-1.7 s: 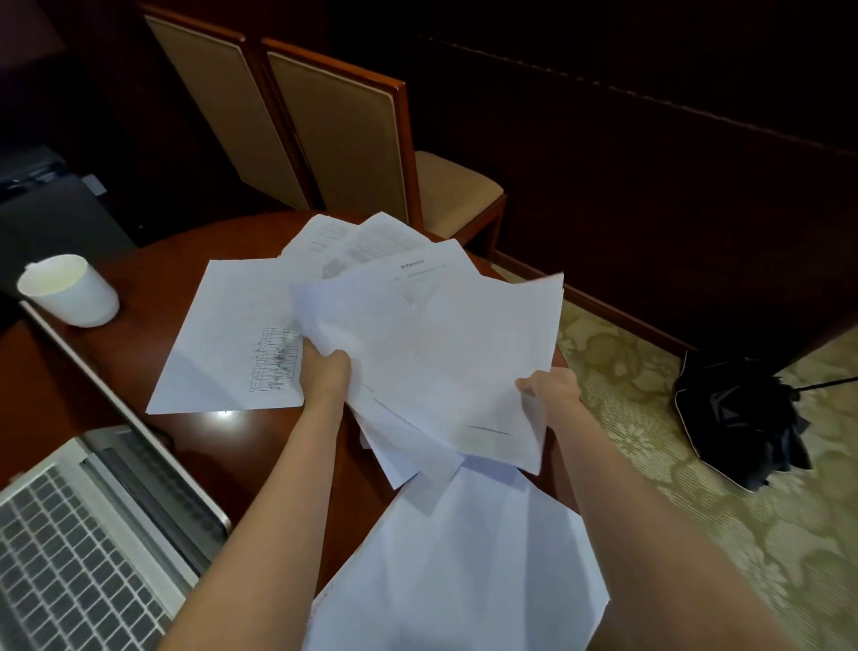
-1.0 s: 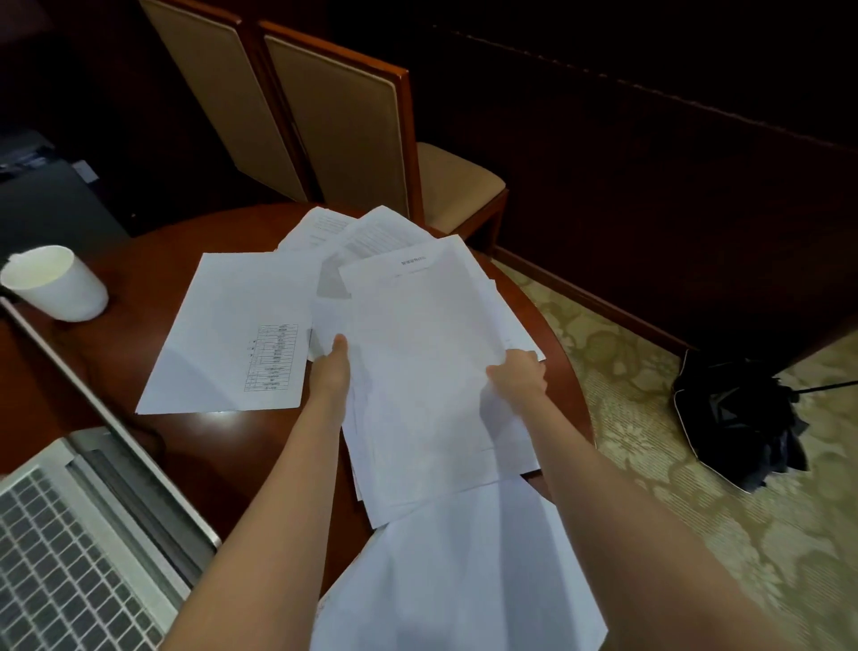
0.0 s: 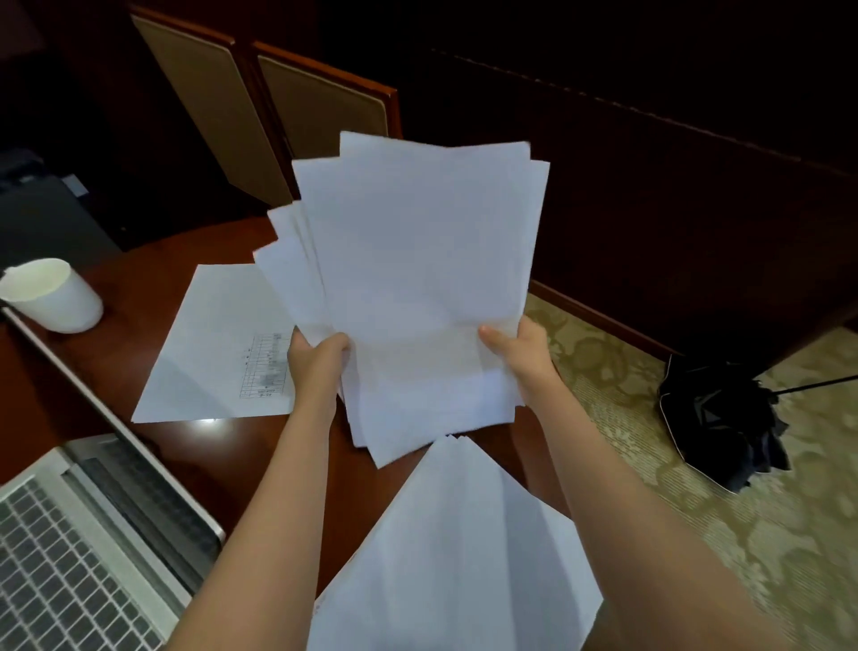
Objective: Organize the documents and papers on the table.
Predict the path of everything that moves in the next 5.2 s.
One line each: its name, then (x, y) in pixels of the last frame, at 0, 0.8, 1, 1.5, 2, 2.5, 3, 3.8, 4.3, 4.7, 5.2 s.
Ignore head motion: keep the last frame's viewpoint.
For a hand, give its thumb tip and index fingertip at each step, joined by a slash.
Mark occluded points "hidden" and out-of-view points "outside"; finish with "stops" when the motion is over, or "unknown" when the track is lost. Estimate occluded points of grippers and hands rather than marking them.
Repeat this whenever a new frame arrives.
bunch of blank white sheets: (416, 285) (435, 297) (430, 281) (441, 283) (454, 458) (450, 561) (444, 567) (457, 550) stops
printed document pages with title: (424, 403) (424, 403) (424, 403) (424, 403) (424, 403) (424, 403) (424, 403) (424, 403) (424, 403) (426, 314) (441, 297)
sheet with printed table: (221, 345) (221, 345) (221, 345) (221, 345) (221, 345) (221, 345) (221, 345) (221, 345) (221, 345) (236, 337) (237, 313)
left hand: (345, 344)/(339, 321) (376, 309)/(343, 269) (368, 296)/(334, 260) (349, 269)/(348, 263) (401, 404)/(406, 413) (419, 507)/(419, 486) (410, 522)/(390, 472) (399, 412)/(383, 397) (352, 371)/(316, 351) (317, 374)/(281, 339) (279, 334)/(269, 314)
right hand: (479, 329)/(479, 315) (480, 307)/(501, 276) (482, 299)/(494, 275) (499, 305)/(500, 287) (531, 503)/(532, 492) (543, 635)/(575, 615) (546, 626)/(593, 621) (509, 438)/(527, 408) (469, 361)/(507, 342) (461, 359)/(500, 340) (492, 352)/(488, 348)

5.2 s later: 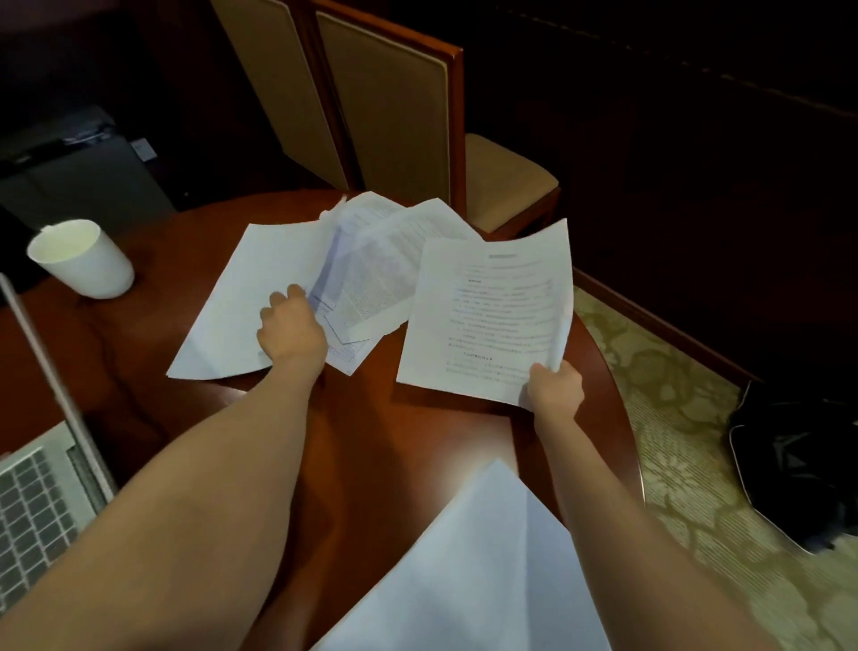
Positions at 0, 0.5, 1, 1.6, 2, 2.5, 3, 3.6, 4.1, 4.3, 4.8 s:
printed document pages with title: (489, 317) (469, 320) (497, 305) (489, 287) (409, 317) (408, 322) (414, 325) (404, 349) (407, 370) (401, 372) (451, 171)
sheet with printed table: (255, 298) (249, 283) (356, 267) (353, 302) (305, 295) (304, 292) hidden hidden hidden hidden hidden
loose printed text sheets: (375, 268) (375, 268) (433, 213) (422, 389) hidden hidden hidden hidden hidden hidden hidden
left hand: (301, 324)/(293, 301) (296, 307)/(275, 280) (374, 334)/(376, 306) (416, 345)/(411, 335) (341, 321)/(325, 316) (353, 317)/(317, 296) (325, 299)/(309, 305) (346, 345)/(340, 338) (348, 361)/(331, 350) (347, 359)/(308, 337) (372, 206)/(356, 187)
right hand: (543, 370)/(538, 364) (524, 367)/(519, 362) (548, 369)/(538, 360) (514, 352)/(516, 338) (442, 360)/(454, 365) (447, 345)/(488, 305) (458, 321)/(501, 303) (456, 340)/(466, 334) (465, 347)/(469, 339) (449, 359)/(467, 351) (503, 234)/(526, 206)

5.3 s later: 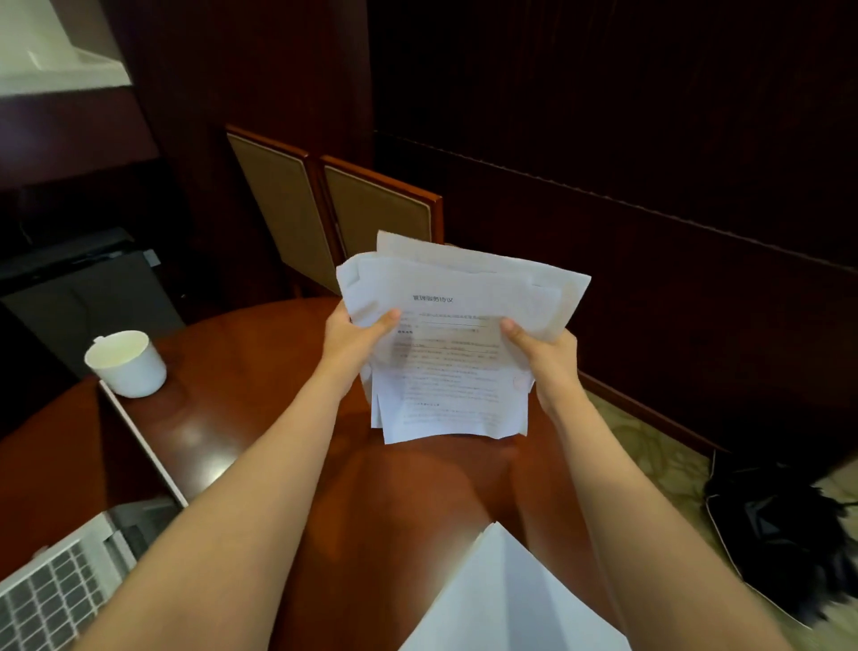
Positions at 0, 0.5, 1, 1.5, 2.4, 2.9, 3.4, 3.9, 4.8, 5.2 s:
printed document pages with title: (453, 342) (462, 358) (449, 335) (479, 332) (466, 396) (465, 395) (545, 403) (595, 568) outside outside
left hand: (398, 306)/(375, 289) (402, 271)/(385, 250) (375, 273)/(361, 263) (370, 325)/(365, 315) (396, 362)/(384, 342) (397, 372)/(383, 349) (431, 364)/(422, 355) (524, 538)/(513, 489) outside outside
right hand: (499, 323)/(510, 309) (513, 310)/(539, 286) (506, 337)/(528, 314) (537, 386)/(542, 371) (539, 392)/(546, 379) (533, 401)/(539, 388) (636, 422)/(641, 415) outside outside outside

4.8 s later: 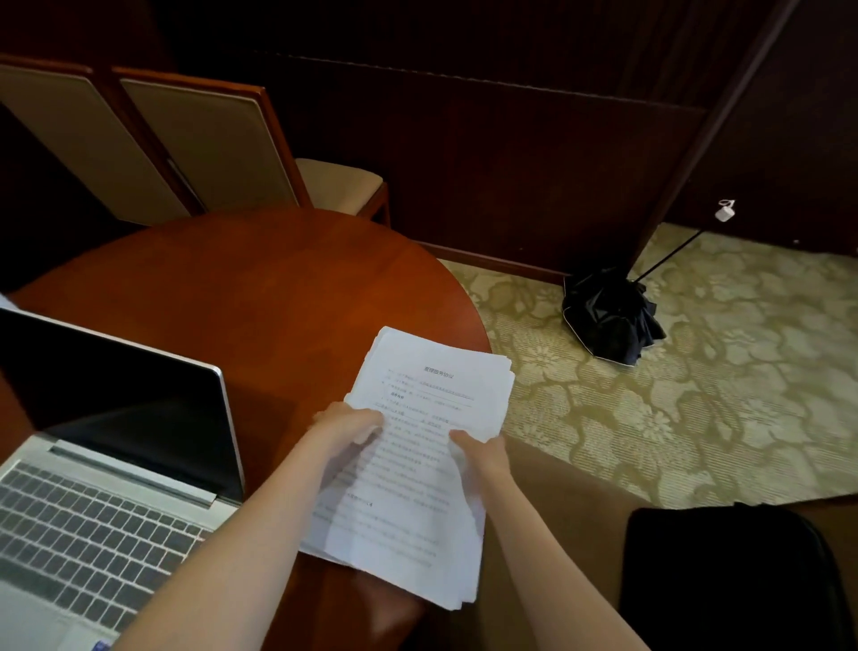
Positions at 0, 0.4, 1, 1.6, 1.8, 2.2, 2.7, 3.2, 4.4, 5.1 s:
printed document pages with title: (413, 463) (430, 457) (409, 329) (403, 312) (399, 314) (378, 264) (403, 292) (405, 324) (429, 303) (412, 424)
left hand: (381, 427)/(354, 416) (391, 432)/(379, 414) (371, 304)/(298, 244) (347, 246)/(317, 171) (440, 245)/(434, 217) (332, 191)/(326, 173) (306, 280)/(287, 264) (268, 272)/(281, 272) (394, 330)/(375, 305) (365, 396)/(358, 377)
right hand: (448, 431)/(473, 431) (475, 430)/(484, 414) (453, 319)/(493, 279) (442, 294)/(461, 258) (441, 286)/(454, 256) (478, 353)/(519, 322) (490, 297)/(497, 277) (481, 317)/(483, 291) (494, 334)/(493, 334) (463, 417)/(482, 394)

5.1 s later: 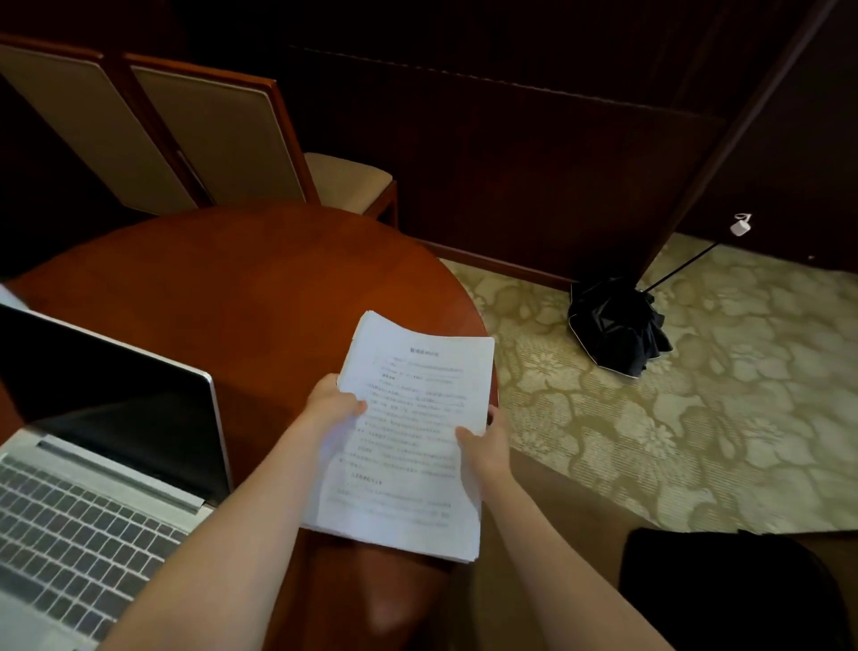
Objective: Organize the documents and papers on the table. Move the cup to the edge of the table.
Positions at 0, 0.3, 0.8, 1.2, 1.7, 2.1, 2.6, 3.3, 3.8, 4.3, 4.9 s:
printed document pages with title: (409, 436) (409, 431) (410, 433) (406, 434) (366, 343) stops
left hand: (363, 404)/(356, 384) (361, 402)/(347, 360) (362, 404)/(335, 372) (358, 410)/(346, 375) (350, 415)/(369, 405) (324, 466)/(346, 457) (188, 509)/(220, 501) outside outside outside outside
right hand: (462, 431)/(482, 408) (464, 434)/(492, 410) (462, 423)/(495, 398) (455, 436)/(460, 401) (421, 430)/(403, 413) (367, 444)/(348, 442) (264, 516)/(235, 531) (64, 551)/(14, 580) outside outside outside

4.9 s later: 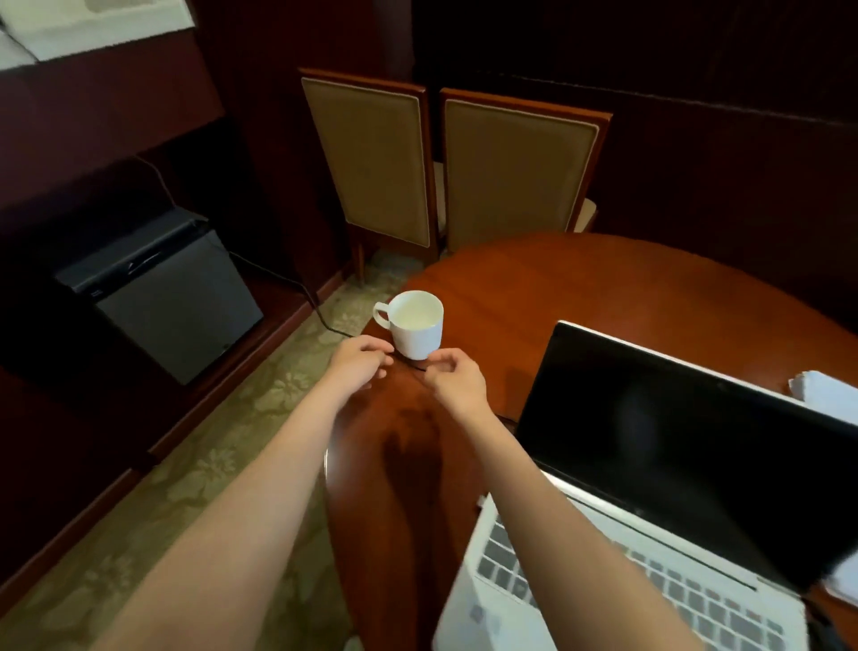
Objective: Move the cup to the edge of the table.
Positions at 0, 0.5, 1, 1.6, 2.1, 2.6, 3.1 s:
white ceramic mug: (416, 325) (416, 325) (415, 320) (462, 239) (539, 212) (552, 217) (556, 220)
left hand: (377, 355)/(395, 348) (354, 300)/(360, 289) (386, 306)/(390, 311) (439, 219)/(441, 228) (516, 200)/(520, 202) (531, 205)/(533, 208) (533, 207)/(535, 209)
right hand: (427, 375)/(426, 357) (397, 344)/(445, 315) (380, 333)/(427, 300) (423, 238)/(463, 219) (510, 209)/(536, 198) (529, 219)/(549, 203) (530, 227)/(564, 211)

